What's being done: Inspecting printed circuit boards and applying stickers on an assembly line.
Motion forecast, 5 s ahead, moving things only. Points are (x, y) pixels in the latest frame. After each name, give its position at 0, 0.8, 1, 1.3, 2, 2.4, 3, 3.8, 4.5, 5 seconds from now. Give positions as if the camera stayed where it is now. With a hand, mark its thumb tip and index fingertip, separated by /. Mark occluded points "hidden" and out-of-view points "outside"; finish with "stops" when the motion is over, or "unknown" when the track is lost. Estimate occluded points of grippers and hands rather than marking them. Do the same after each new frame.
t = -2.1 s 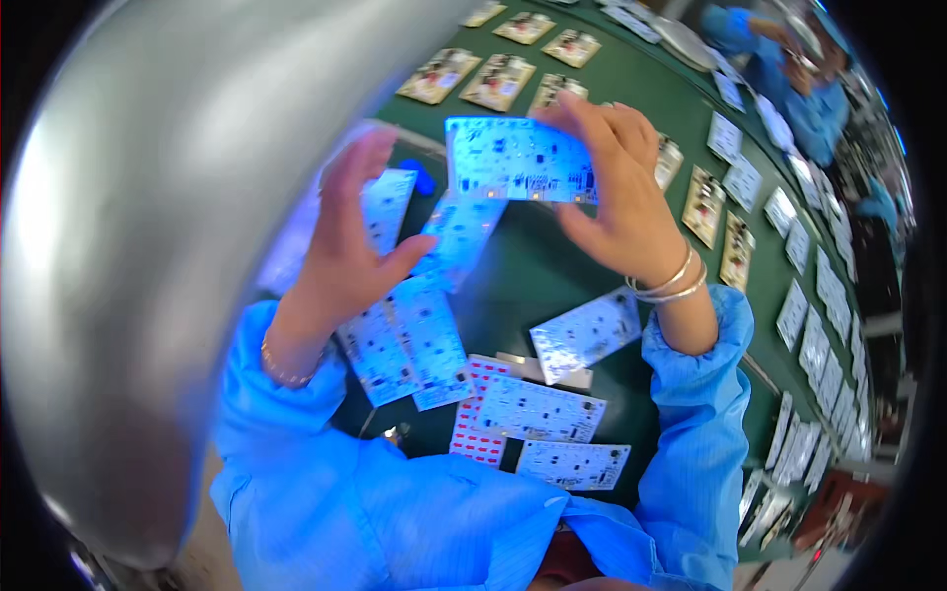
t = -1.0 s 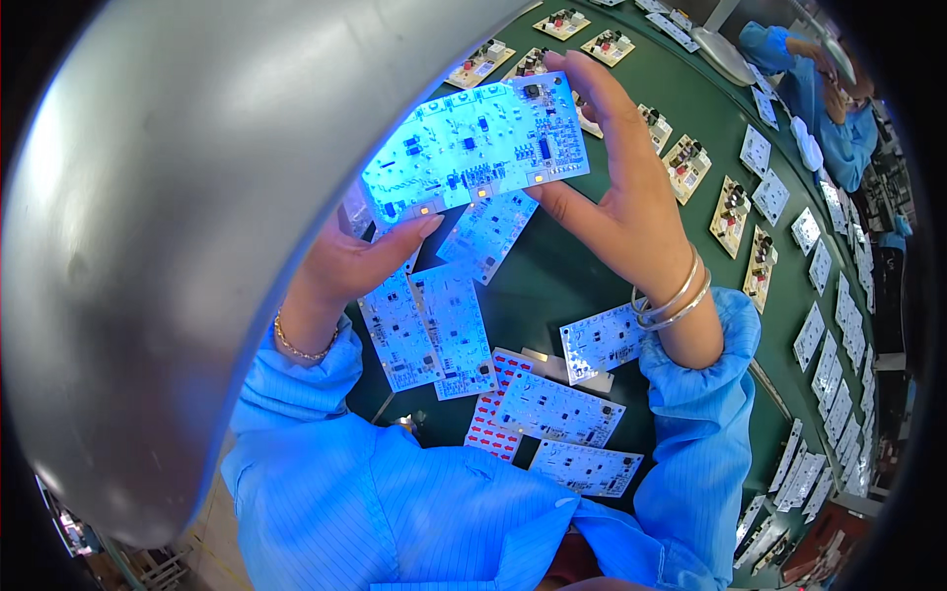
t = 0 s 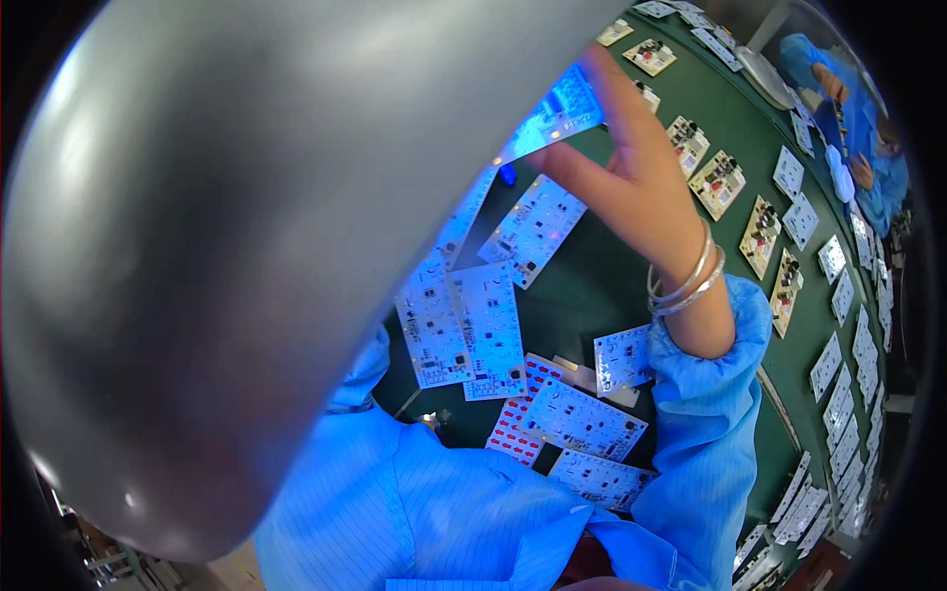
white and beige circuit board: (540, 118) (554, 165) (609, 143) (761, 132) (745, 145) stops
white and beige circuit board: (799, 220) (799, 220) (799, 220) (799, 220) (800, 209) (582, 186) (575, 155) (577, 158) (613, 158) (614, 170)
left hand: (418, 186)/(250, 111) (372, 127)/(445, 129) (411, 136)/(467, 141) (465, 181)/(491, 194) (456, 178)/(479, 196) (484, 207)/(456, 105) (440, 207)/(364, 96) (458, 217)/(310, 135) (467, 231)/(334, 132) (473, 240)/(378, 109)
right hand: (539, 157)/(564, 41) (622, 118)/(606, 148) (687, 136)/(675, 151) (773, 157)/(765, 159) (784, 198)/(803, 197) (594, 202)/(566, 130) (540, 200)/(563, 84) (545, 210)/(585, 82) (560, 201)/(590, 86) (568, 203)/(580, 112)

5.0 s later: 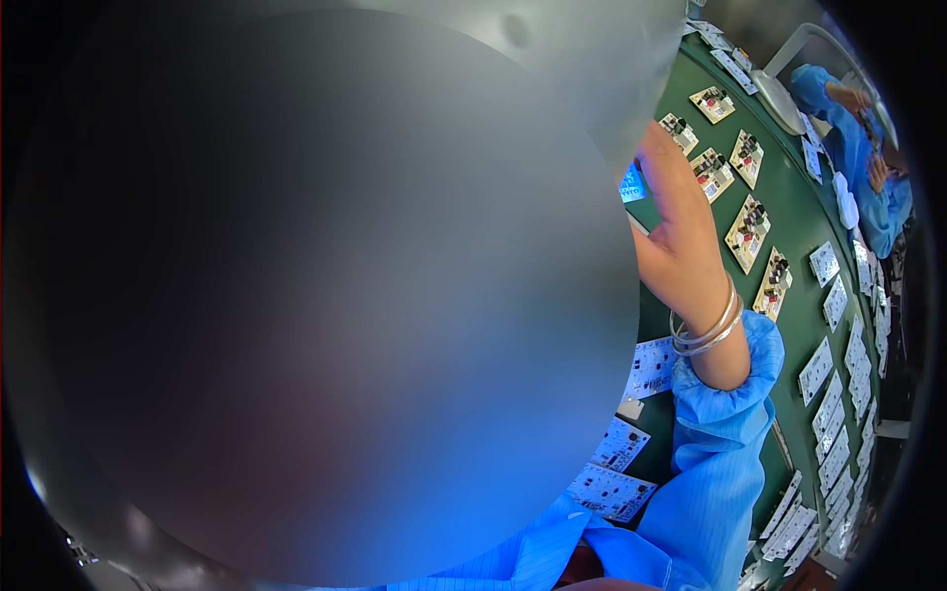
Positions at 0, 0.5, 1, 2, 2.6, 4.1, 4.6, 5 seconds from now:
white and beige circuit board: (632, 183) (622, 184) (598, 216) (771, 196) stops
white and beige circuit board: (823, 263) (823, 263) (823, 263) (821, 258) (762, 152) (589, 179) (606, 176) (590, 186)
left hand: (490, 252)/(397, 104) (453, 185)/(442, 112) (474, 156)/(497, 146) (486, 187)/(526, 190) (507, 211)/(512, 169) (478, 246)/(322, 118) (496, 229)/(364, 107) (468, 214)/(457, 131)
right hand: (590, 216)/(607, 123) (603, 203)/(601, 163) (651, 172)/(630, 195) (799, 242)/(815, 245) (751, 197)/(778, 162) (615, 226)/(640, 138) (619, 234)/(649, 140) (620, 215)/(631, 167)

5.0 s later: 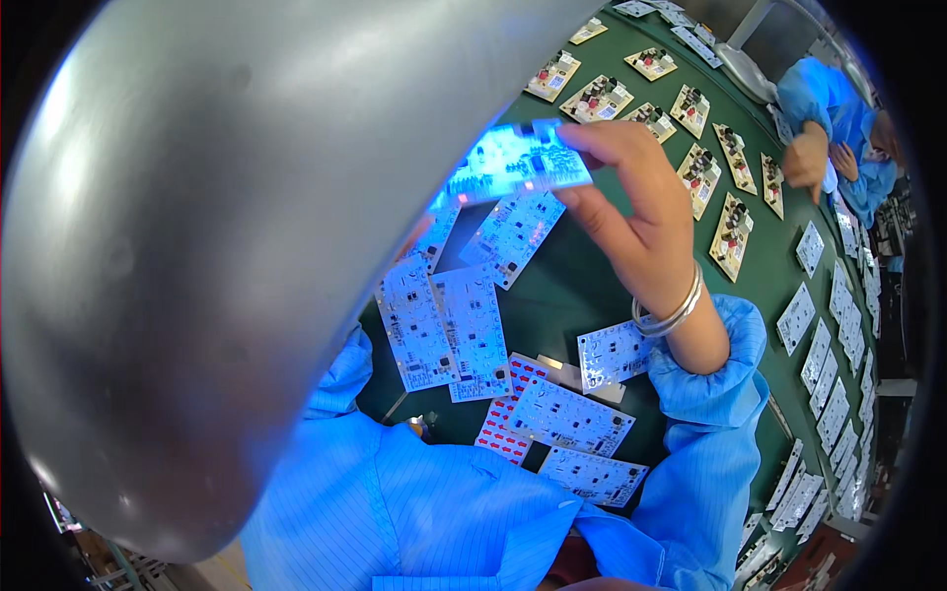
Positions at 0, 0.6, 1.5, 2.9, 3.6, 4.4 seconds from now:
white and beige circuit board: (506, 165) (505, 204) (795, 203) (783, 212) stops
white and beige circuit board: (795, 319) (795, 319) hidden (500, 220) (509, 177) (505, 175)
left hand: (401, 213)/(389, 133) (395, 151)/(483, 204) (396, 173)/(459, 211) (464, 262)/(452, 154) (453, 245)/(341, 104) (444, 244)/(324, 119)
right hand: (563, 192)/(567, 141) (585, 140)/(553, 160) (808, 225)/(802, 219) (535, 246)/(505, 174) (564, 219)/(605, 118) (580, 219)/(604, 114)

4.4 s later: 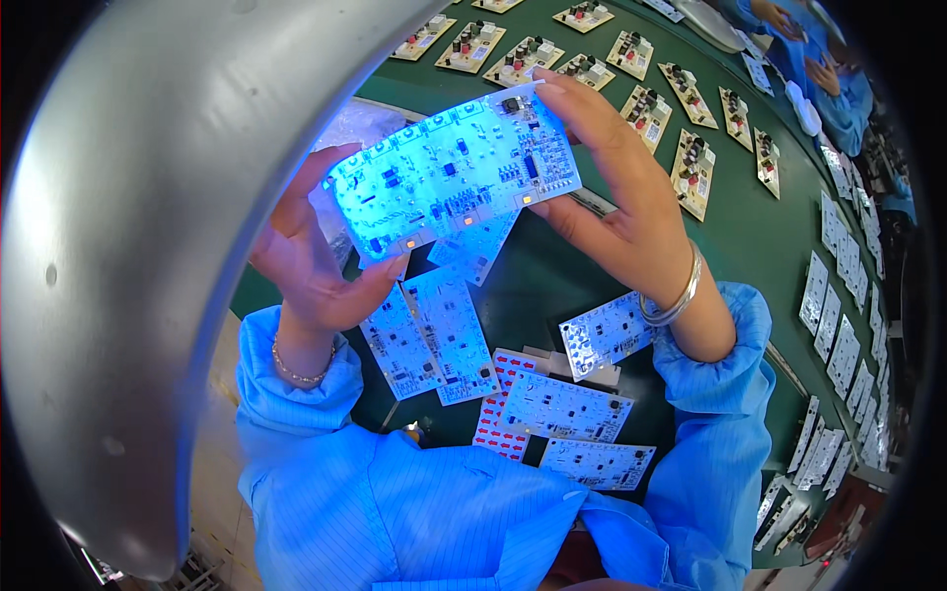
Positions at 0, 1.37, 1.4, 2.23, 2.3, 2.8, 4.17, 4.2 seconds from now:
white and beige circuit board: (451, 171) (424, 149) (428, 148) (719, 198) (737, 210) (734, 201) stops
white and beige circuit board: (608, 331) (608, 331) (608, 331) (608, 331) (608, 331) (608, 331) (430, 152) (429, 152)
left hand: (403, 251)/(256, 155) (376, 223)/(218, 190) (379, 225)/(222, 188) (442, 297)/(452, 220) (442, 298)/(454, 225) (447, 310)/(460, 247) (407, 232)/(254, 139) (398, 232)/(235, 148)
right hand: (541, 202)/(541, 88) (503, 187)/(504, 73) (505, 186)/(510, 72) (762, 236)/(749, 239) (769, 244)/(759, 246) (741, 265)/(742, 243) (480, 181)/(449, 73) (477, 179)/(451, 64)

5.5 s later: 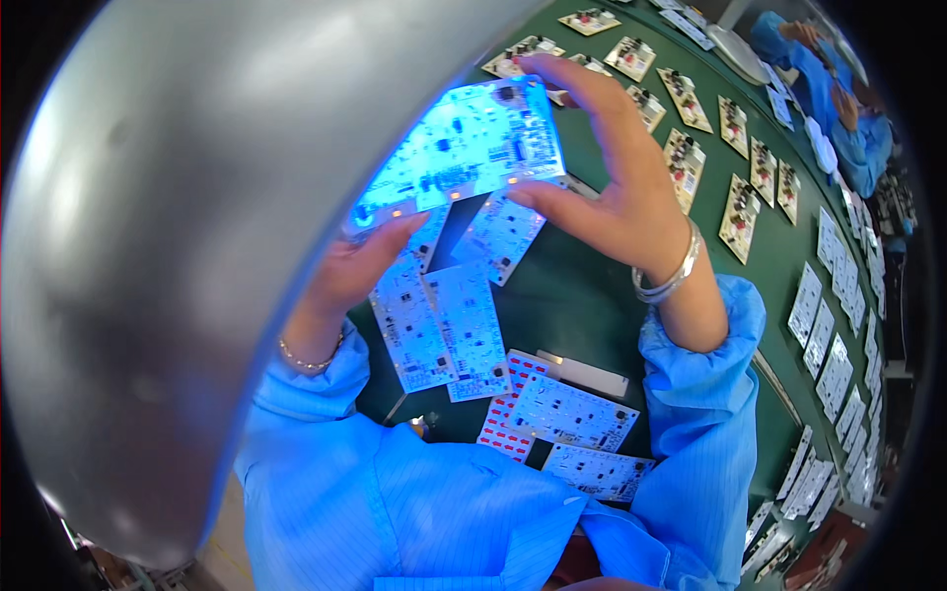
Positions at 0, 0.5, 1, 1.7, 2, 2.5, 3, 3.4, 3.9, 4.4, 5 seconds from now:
white and beige circuit board: (459, 151) (477, 173) (485, 181) (456, 189) (625, 176) (777, 247) (762, 242) stops
white and beige circuit board: (805, 304) (805, 304) (805, 304) (805, 304) (805, 304) (805, 304) (802, 291) (631, 204) (491, 213) (495, 178) (496, 178)
left hand: (421, 219)/(251, 133) (363, 143)/(452, 182) (366, 145)/(483, 186) (347, 146)/(444, 178) (349, 145)/(446, 191) (394, 165)/(454, 194) (398, 182)/(457, 203) (464, 252)/(437, 146) (463, 248)/(420, 116) (420, 241)/(274, 135) (380, 247)/(289, 129)
right hand: (522, 192)/(534, 65) (554, 116)/(544, 136) (573, 122)/(531, 127) (574, 134)/(510, 141) (708, 198)/(664, 174) (780, 274)/(774, 263) (788, 292)/(824, 276) (646, 241)/(649, 170) (550, 239)/(504, 182) (534, 223)/(582, 94) (545, 222)/(594, 99)

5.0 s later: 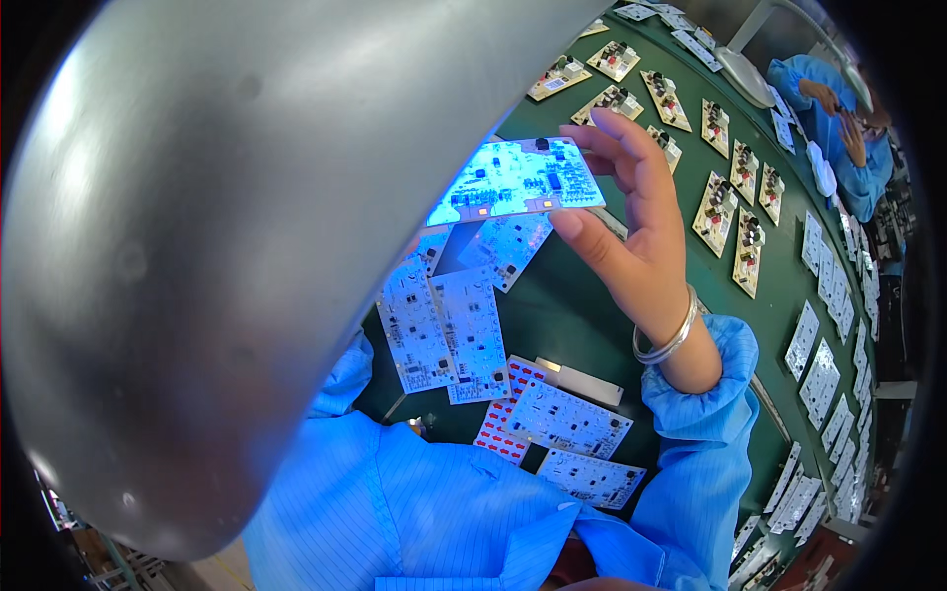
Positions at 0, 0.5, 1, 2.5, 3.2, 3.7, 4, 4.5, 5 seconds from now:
white and beige circuit board: (506, 180) (506, 186) (504, 184) (534, 180) (509, 241) (604, 265) (779, 283) (784, 276) (801, 282)
white and beige circuit board: (567, 421) (567, 421) (567, 421) (567, 421) (567, 421) (567, 421) (567, 421) (573, 426) (588, 394)
left hand: (398, 239)/(317, 126) (425, 281)/(285, 211) (409, 272)/(276, 190) (372, 141)/(482, 194) (377, 145)/(490, 204) (446, 217)/(489, 259) (497, 395)/(527, 346) (517, 449)/(559, 406) (519, 416)/(560, 348)
right hand: (547, 222)/(595, 114) (563, 235)/(606, 100) (553, 243)/(606, 92) (569, 225)/(578, 146) (531, 287)/(552, 166) (603, 303)/(614, 220) (766, 307)/(783, 287) (747, 292)/(777, 283) (599, 431)/(626, 353)

